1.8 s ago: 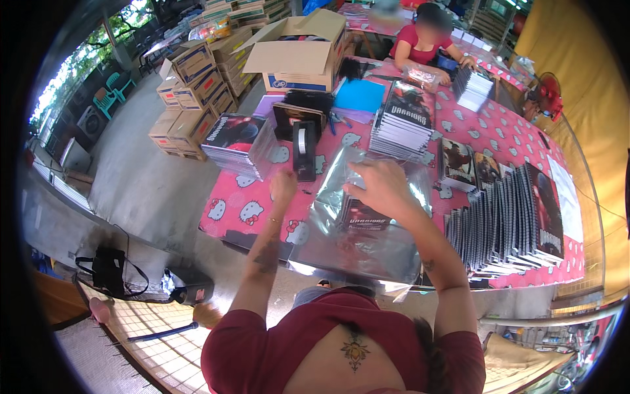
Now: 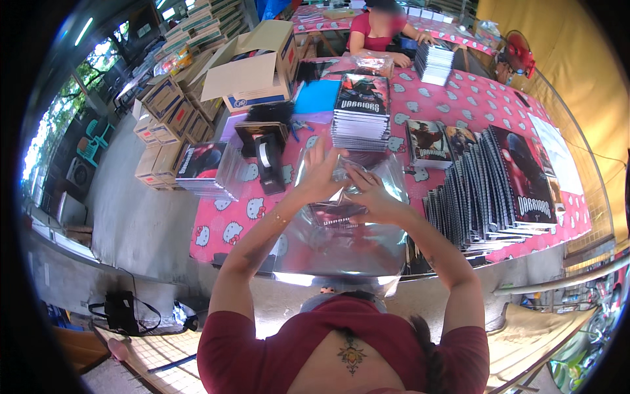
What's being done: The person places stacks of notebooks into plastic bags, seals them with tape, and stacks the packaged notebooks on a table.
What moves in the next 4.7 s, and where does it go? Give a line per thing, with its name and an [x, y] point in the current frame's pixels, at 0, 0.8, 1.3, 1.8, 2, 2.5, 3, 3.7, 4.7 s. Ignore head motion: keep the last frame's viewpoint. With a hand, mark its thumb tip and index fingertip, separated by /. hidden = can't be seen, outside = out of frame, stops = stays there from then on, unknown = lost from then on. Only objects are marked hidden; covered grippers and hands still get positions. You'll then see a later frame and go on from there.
left hand: [348, 180]/[347, 151] [327, 167]/[327, 160] [322, 154]/[324, 144] [327, 177]/[329, 164] [325, 181]/[326, 176] [326, 195]/[323, 178] [333, 169]/[332, 171] [268, 187]/[271, 186] [335, 175]/[337, 172]
right hand: [353, 220]/[340, 195] [330, 154]/[322, 139] [337, 165]/[325, 149] [340, 165]/[332, 149] [345, 187]/[339, 153] [347, 197]/[349, 185] [346, 180]/[346, 171] [348, 177]/[349, 172] [349, 179]/[352, 162]

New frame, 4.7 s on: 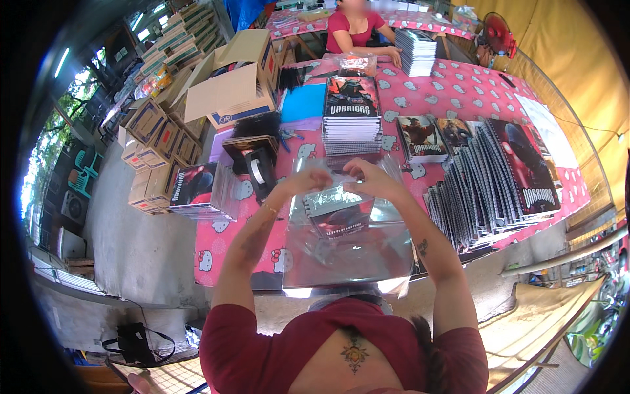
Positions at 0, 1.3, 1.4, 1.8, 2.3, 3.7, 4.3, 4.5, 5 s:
plastic-wrapped stack of notebooks: [339, 208] [340, 216] [337, 215] [335, 221] [339, 219] [354, 214] [342, 212] [343, 224] [345, 211]
left hand: [332, 184]/[333, 180] [258, 188]/[258, 183] [258, 195]/[259, 194] [265, 205]/[266, 206] [302, 199]/[306, 185] [345, 215]/[353, 191] [329, 213]/[331, 193] [333, 228]/[336, 207] [336, 205]/[328, 187]
right hand: [347, 187]/[347, 169] [364, 171]/[363, 155] [337, 199]/[336, 179] [310, 216]/[312, 203] [315, 205]/[321, 188] [343, 180]/[345, 174] [354, 220]/[344, 187] [354, 222]/[349, 211] [353, 203]/[349, 183]

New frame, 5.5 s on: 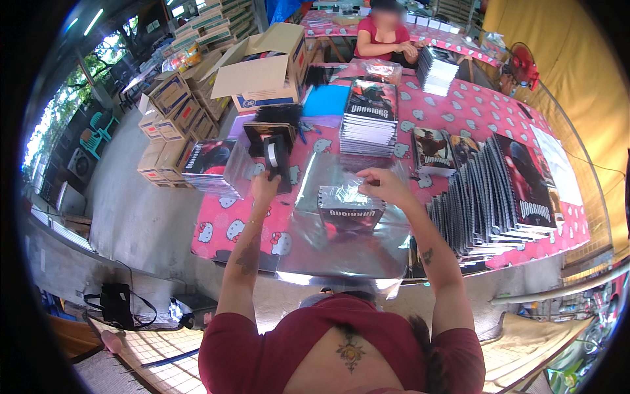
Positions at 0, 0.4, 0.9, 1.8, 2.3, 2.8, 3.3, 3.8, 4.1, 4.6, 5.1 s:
plastic-wrapped stack of notebooks: [351, 206] [353, 207] [355, 207] [275, 176] [210, 149] stops
stack of spiral notebooks: [522, 182] [522, 182] [522, 182] [522, 182] [522, 182] [524, 177] [522, 171] [371, 193] [239, 206] [244, 224] [244, 223]
left hand: [284, 171]/[277, 170] [274, 187]/[275, 187] [350, 182]/[345, 177] [258, 184]/[253, 173] [197, 148]/[196, 164] [378, 152]/[374, 124] [479, 206]/[507, 180] [324, 217]/[311, 206] [241, 235]/[230, 216] [235, 238]/[217, 219] [230, 237]/[220, 215]
right hand: [361, 190]/[358, 177] [362, 190]/[359, 178] [363, 190]/[361, 176] [357, 195]/[365, 166] [542, 208]/[559, 172] [544, 177]/[542, 176] [548, 159]/[539, 158] [465, 149]/[420, 117] [254, 218]/[260, 177] [243, 232]/[252, 196] [244, 234]/[254, 201]

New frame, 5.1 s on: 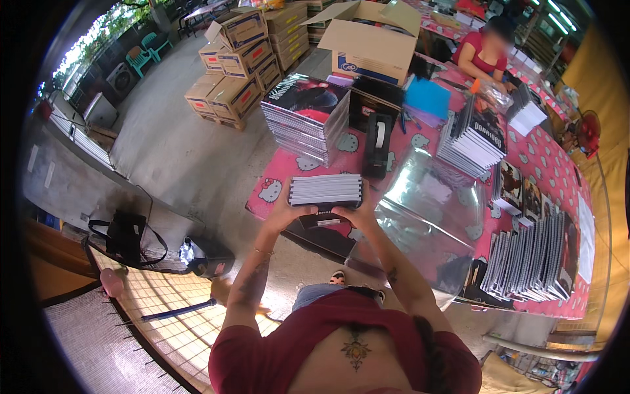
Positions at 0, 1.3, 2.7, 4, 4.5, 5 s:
stack of spiral notebooks: [326, 196] [431, 222] [434, 219] stops
clear plastic sheet: [423, 222] [423, 222] [429, 222] [431, 220] [433, 217] [438, 215]
left hand: [314, 210]/[303, 180] [425, 212]/[409, 213] [392, 230]/[388, 226] [443, 181]/[447, 176] [451, 186]/[448, 181] [451, 197]/[452, 196]
right hand: [331, 211]/[351, 178] [453, 234]/[444, 237] [447, 266]/[449, 258] [408, 249]/[417, 233] stops

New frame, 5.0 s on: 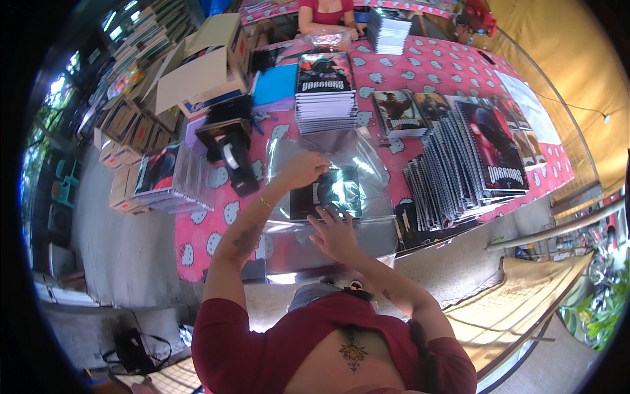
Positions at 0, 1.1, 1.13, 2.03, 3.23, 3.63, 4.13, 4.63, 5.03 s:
stack of spiral notebooks: [326, 193] [325, 193] [325, 194] [327, 194] [321, 196] [313, 190] [307, 196] stops
clear plastic sheet: [328, 190] [324, 192] [324, 193] [325, 192] [322, 195] [312, 189] [304, 196] stops
left hand: [327, 168]/[329, 165] [331, 203]/[333, 189] [332, 203]/[333, 189] [239, 183]/[242, 184] [346, 227]/[338, 215] [280, 201]/[274, 183] [223, 168]/[222, 163] [243, 191]/[244, 191] [269, 178]/[270, 163]
right hand: [314, 238]/[312, 217] [353, 207]/[360, 176] [345, 216]/[348, 184] [340, 227]/[341, 203] [329, 175]/[331, 168] [347, 139]/[339, 153] [308, 193]/[303, 175] [278, 201]/[275, 169] [272, 203]/[273, 176]

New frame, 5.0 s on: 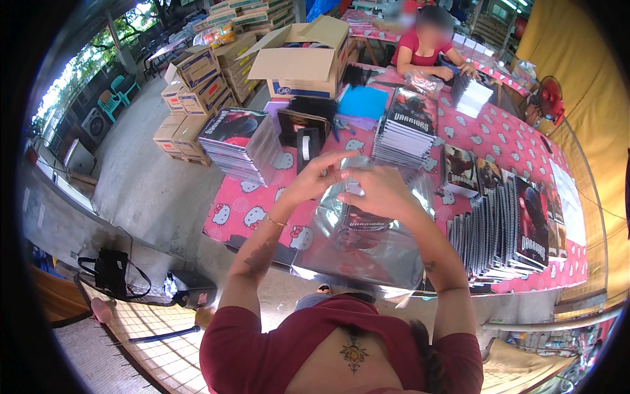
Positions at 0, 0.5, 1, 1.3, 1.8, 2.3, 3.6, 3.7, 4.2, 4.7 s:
left hand: [343, 179]/[349, 167] [374, 180]/[380, 179] [382, 176]/[372, 138] [383, 182]/[380, 172] [377, 168]/[374, 157] [364, 206]/[367, 184] [301, 170]/[299, 171] [302, 172]/[302, 173] [351, 165]/[344, 164] [361, 185]/[366, 186]
right hand: [342, 201]/[349, 178] [395, 221]/[396, 195] [392, 194]/[388, 177] [377, 166]/[374, 164] [382, 168]/[374, 166] [386, 212]/[384, 177] [382, 183]/[381, 174] [383, 183]/[383, 174] [382, 184]/[381, 174] [380, 183]/[383, 162]

